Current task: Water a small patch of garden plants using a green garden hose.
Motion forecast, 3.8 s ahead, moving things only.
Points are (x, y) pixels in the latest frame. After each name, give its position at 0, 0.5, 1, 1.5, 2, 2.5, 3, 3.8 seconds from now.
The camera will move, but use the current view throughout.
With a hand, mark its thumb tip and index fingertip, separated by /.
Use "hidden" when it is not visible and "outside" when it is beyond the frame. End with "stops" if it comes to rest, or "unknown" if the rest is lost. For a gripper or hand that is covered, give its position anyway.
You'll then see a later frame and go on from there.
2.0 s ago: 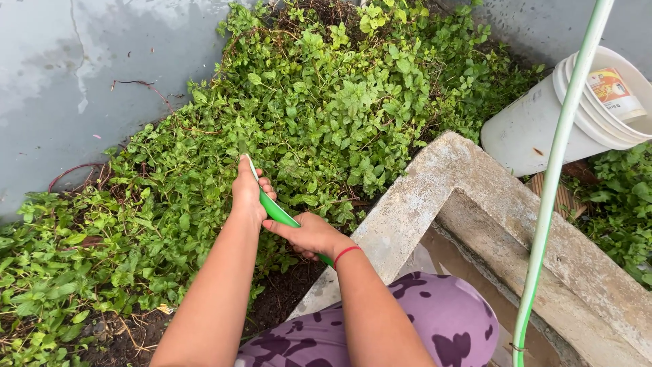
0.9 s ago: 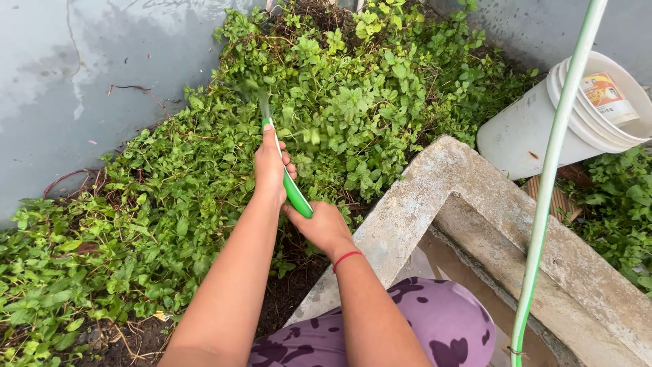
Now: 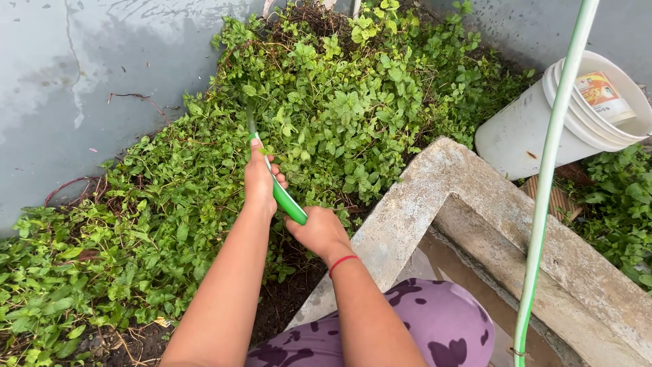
green and white garden hose: (285, 200) (278, 206) (277, 206) (277, 207) (272, 214) (272, 216) (271, 216) (282, 212)
left hand: (253, 141)/(270, 159) (240, 152)/(256, 169) (240, 153)/(256, 169) (238, 154)/(255, 171) (225, 178)/(237, 181) (236, 191)/(234, 182) (232, 187)/(234, 183) (230, 165)/(247, 170)
right hand: (288, 222)/(299, 226) (285, 229)/(291, 226) (285, 228)/(291, 227) (286, 230)/(293, 230) (285, 235)/(292, 234) (285, 236)/(292, 236) (284, 238)/(293, 235) (285, 232)/(292, 229)

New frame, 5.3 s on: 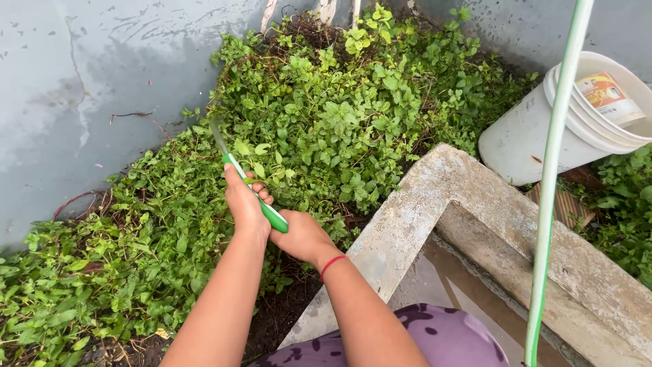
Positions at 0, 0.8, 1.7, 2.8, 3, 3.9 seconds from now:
green and white garden hose: (271, 214) (269, 222) (263, 231) (235, 262) (234, 264) (245, 255)
left hand: (225, 166)/(248, 176) (220, 179)/(244, 187) (213, 197)/(234, 200) (212, 244)/(217, 249) (213, 246)/(218, 252) (220, 237)/(227, 240)
right hand: (271, 232)/(279, 232) (273, 240)/(277, 236) (270, 249)/(273, 241) (268, 272)/(276, 266) (268, 274)/(275, 268) (271, 271)/(275, 262)

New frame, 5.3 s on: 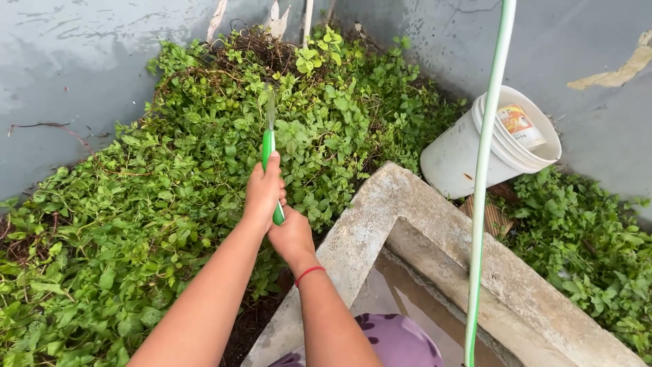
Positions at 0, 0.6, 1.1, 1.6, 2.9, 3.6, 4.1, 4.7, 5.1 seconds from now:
green and white garden hose: (277, 211) (275, 215) (270, 220) (268, 222) (261, 234) (261, 234) (266, 232) stops
left hand: (275, 153)/(278, 171) (271, 156)/(275, 174) (258, 162)/(264, 181) (252, 164)/(260, 185) (224, 184)/(240, 199) (229, 182)/(242, 198) (252, 172)/(258, 191) (262, 166)/(268, 191) (263, 167)/(267, 193)
right hand: (266, 216)/(272, 219) (261, 219)/(270, 218) (258, 227)/(265, 221) (259, 230)/(265, 223) (255, 245)/(259, 239) (257, 244)/(261, 240) (255, 240)/(263, 237) stops

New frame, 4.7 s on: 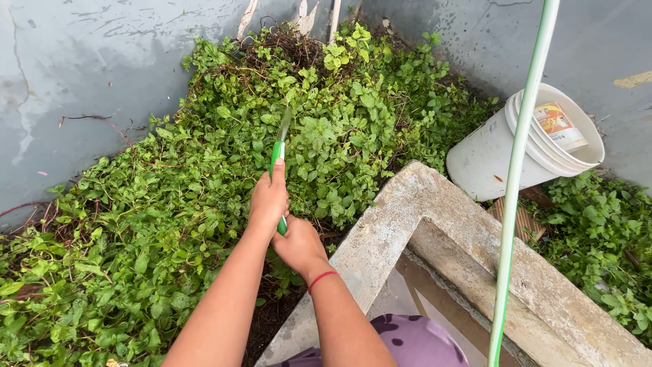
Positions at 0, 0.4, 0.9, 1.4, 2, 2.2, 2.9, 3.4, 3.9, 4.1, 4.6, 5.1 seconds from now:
green and white garden hose: (282, 224) (282, 226) (290, 224) (306, 221) (299, 221) (298, 222) (294, 222) (287, 227) (279, 234) (283, 235) (292, 219) (291, 219)
left hand: (279, 160)/(283, 185) (280, 161)/(283, 187) (294, 160)/(294, 179) (317, 155)/(312, 175) (306, 156)/(304, 179) (301, 155)/(299, 179) (322, 160)/(306, 165) (327, 189)/(307, 199) (314, 199)/(293, 209) (303, 181)/(290, 196) (298, 155)/(297, 179) (290, 165)/(287, 177)
right hand: (272, 230)/(280, 231) (272, 231)/(280, 228) (276, 227)/(283, 224) (289, 220)/(300, 219) (283, 223)/(294, 219) (281, 224)/(293, 221) (279, 223)/(289, 225) (270, 233)/(278, 235) (265, 243)/(275, 243) (269, 240)/(281, 242) (280, 220)/(288, 222) (279, 224)/(286, 223)

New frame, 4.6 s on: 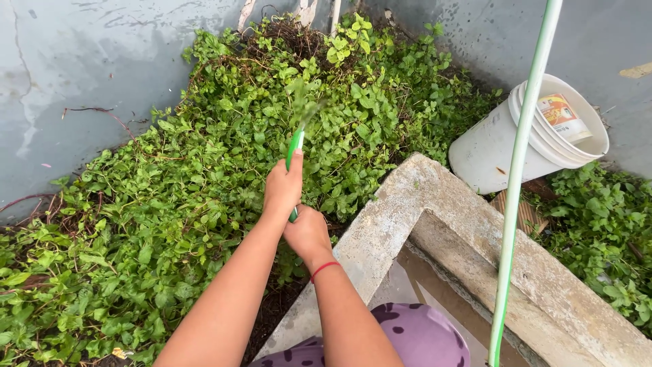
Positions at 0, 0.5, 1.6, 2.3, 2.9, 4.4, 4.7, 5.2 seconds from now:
green and white garden hose: (292, 214) (292, 213) (290, 209) (287, 210) (286, 210) (284, 211) (284, 210) (278, 214)
left hand: (298, 150)/(297, 174) (290, 160)/(287, 172) (275, 137)/(283, 159) (267, 139)/(280, 161) (264, 139)/(278, 161) (262, 141)/(276, 163) (262, 140)/(276, 163) (248, 147)/(265, 167)
right hand: (281, 215)/(289, 217) (280, 219)/(287, 218) (286, 226)/(293, 229) (286, 227)/(292, 229) (283, 227)/(292, 228) (283, 228)/(291, 230) stops

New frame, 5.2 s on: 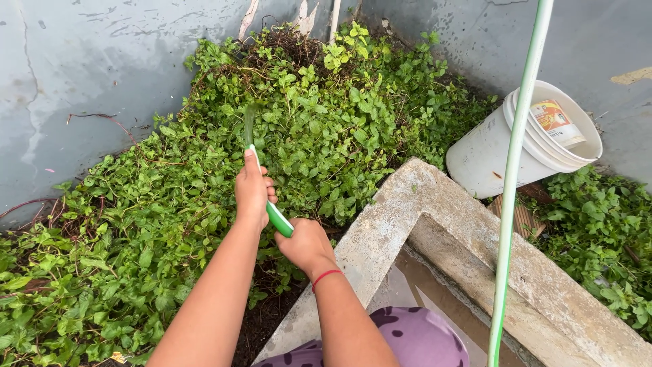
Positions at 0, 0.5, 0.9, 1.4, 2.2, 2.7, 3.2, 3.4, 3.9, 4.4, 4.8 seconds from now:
green and white garden hose: (277, 218) (271, 221) (286, 216) (289, 215) (287, 217) (278, 221) (266, 229) (258, 236) (229, 257) (219, 265) (197, 268)
left hand: (247, 152)/(264, 172) (241, 154)/(257, 174) (293, 139)/(294, 166) (319, 142)/(308, 153) (297, 136)/(295, 159) (254, 145)/(266, 172) (214, 171)/(238, 189) (200, 189)/(226, 202) (175, 237)/(201, 240) (190, 247)/(197, 252) (156, 244)/(168, 250)
right hand: (279, 237)/(285, 235) (276, 240)/(280, 237) (281, 230)/(288, 234) (282, 227)/(289, 233) (281, 229)/(287, 230) (277, 235)/(280, 233) (275, 244)/(280, 244) (274, 251)/(277, 248) (265, 267)/(270, 264) (260, 276)/(264, 272) (221, 288)/(235, 283)

